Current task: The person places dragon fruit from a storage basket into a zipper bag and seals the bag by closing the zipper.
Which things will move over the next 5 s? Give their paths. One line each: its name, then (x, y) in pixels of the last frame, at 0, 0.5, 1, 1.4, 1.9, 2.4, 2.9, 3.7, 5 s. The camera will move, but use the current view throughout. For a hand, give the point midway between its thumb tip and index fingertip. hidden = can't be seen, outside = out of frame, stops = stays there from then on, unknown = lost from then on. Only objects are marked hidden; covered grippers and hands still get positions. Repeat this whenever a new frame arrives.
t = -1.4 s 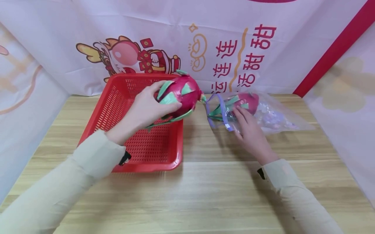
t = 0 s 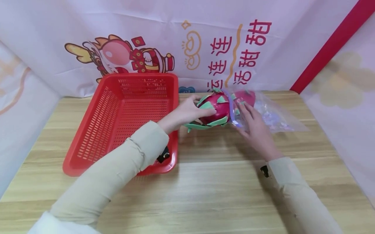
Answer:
pink dragon fruit: (213, 110) (219, 108) (219, 107) (226, 110) (228, 110) (228, 111) (229, 110) (229, 109) (241, 104)
left hand: (207, 104) (212, 102) (212, 102) (217, 105) (218, 107) (215, 110) (210, 111) (209, 108) (221, 109)
right hand: (232, 114) (230, 111) (230, 111) (230, 115) (228, 115) (228, 114) (230, 113) (228, 113) (226, 111)

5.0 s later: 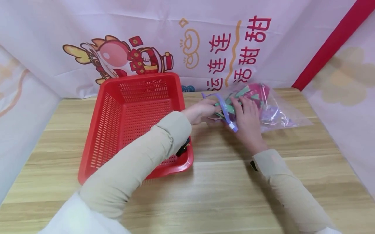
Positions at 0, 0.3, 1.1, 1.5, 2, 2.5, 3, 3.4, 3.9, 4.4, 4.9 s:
red plastic basket: (139, 125) (139, 125) (139, 125) (139, 125) (137, 125) (126, 125) (122, 127) (116, 127) (102, 128) stops
pink dragon fruit: (241, 103) (244, 99) (250, 96) (253, 94) (254, 94) (254, 94) (254, 94) (254, 94) (254, 94) (254, 94) (242, 107)
pink dragon fruit: (261, 99) (261, 99) (261, 99) (261, 99) (261, 99) (261, 99) (261, 99) (261, 99) (261, 99) (261, 99) (251, 127)
clear zipper bag with purple seal: (258, 109) (257, 109) (257, 108) (255, 107) (252, 108) (251, 108) (252, 108) (252, 109) (251, 109) (251, 109) (247, 102)
left hand: (221, 108) (220, 106) (215, 103) (215, 108) (197, 121) (190, 124) (188, 125) (192, 118) (220, 117) (229, 113) (244, 79)
right hand: (225, 110) (225, 108) (224, 105) (224, 106) (220, 106) (220, 107) (220, 108) (221, 109) (226, 111) (228, 110) (243, 77)

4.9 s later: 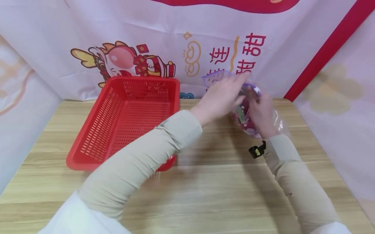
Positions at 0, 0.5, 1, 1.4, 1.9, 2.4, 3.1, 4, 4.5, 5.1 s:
pink dragon fruit: (239, 113) (208, 127) (207, 128) (202, 125) (194, 117) (188, 115) (181, 114) (179, 117) stops
pink dragon fruit: (252, 125) (236, 129) (236, 130) (230, 128) (219, 122) (213, 119) (207, 121) stops
clear zipper bag with purple seal: (244, 109) (222, 113) (223, 114) (219, 113) (207, 108) (201, 107) (193, 110) stops
left hand: (242, 88) (224, 80) (223, 94) (221, 89) (208, 86) (196, 88) (190, 84) (204, 85) (200, 86) (199, 86)
right hand: (241, 86) (247, 80) (250, 79) (258, 81) (249, 81) (237, 77) (221, 78) (217, 79) (209, 75) (209, 78)

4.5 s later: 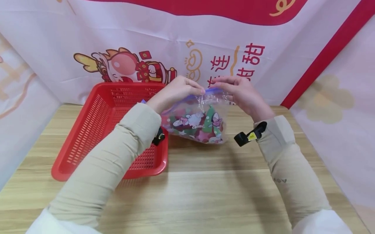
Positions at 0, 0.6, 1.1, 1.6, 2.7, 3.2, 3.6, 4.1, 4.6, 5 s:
pink dragon fruit: (178, 122) (178, 122) (177, 121) (181, 120) (187, 118) (187, 121) (188, 123) (191, 122) stops
pink dragon fruit: (209, 127) (209, 127) (209, 126) (211, 126) (214, 125) (214, 127) (215, 129) (219, 128) (224, 126) (225, 126)
clear zipper bag with purple seal: (194, 117) (194, 118) (194, 117) (196, 117) (201, 116) (201, 120) (202, 122) (206, 120) (209, 117) (210, 118)
left hand: (202, 93) (201, 93) (194, 94) (196, 92) (192, 92) (194, 95) (197, 101) (189, 98) (181, 93) (182, 94)
right hand: (211, 82) (211, 85) (213, 83) (201, 86) (214, 92) (200, 99) (203, 102) (212, 100) (223, 96) (224, 99)

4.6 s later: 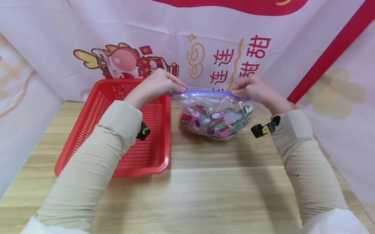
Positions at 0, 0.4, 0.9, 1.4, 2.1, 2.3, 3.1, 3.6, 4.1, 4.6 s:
pink dragon fruit: (195, 118) (195, 118) (195, 120) (196, 123) (196, 127) (198, 127) (196, 123) (195, 119) (196, 109) (210, 94)
pink dragon fruit: (227, 123) (228, 123) (227, 124) (228, 126) (227, 130) (226, 129) (223, 128) (221, 125) (225, 115) (243, 101)
clear zipper bag with purple seal: (212, 114) (213, 115) (214, 118) (215, 122) (217, 129) (217, 133) (214, 133) (211, 130) (210, 120) (227, 106)
left hand: (182, 89) (184, 90) (186, 93) (188, 96) (191, 112) (195, 116) (193, 112) (190, 110) (191, 99) (205, 85)
right hand: (226, 92) (227, 95) (226, 101) (227, 108) (225, 117) (229, 120) (224, 122) (222, 124) (226, 115) (245, 100)

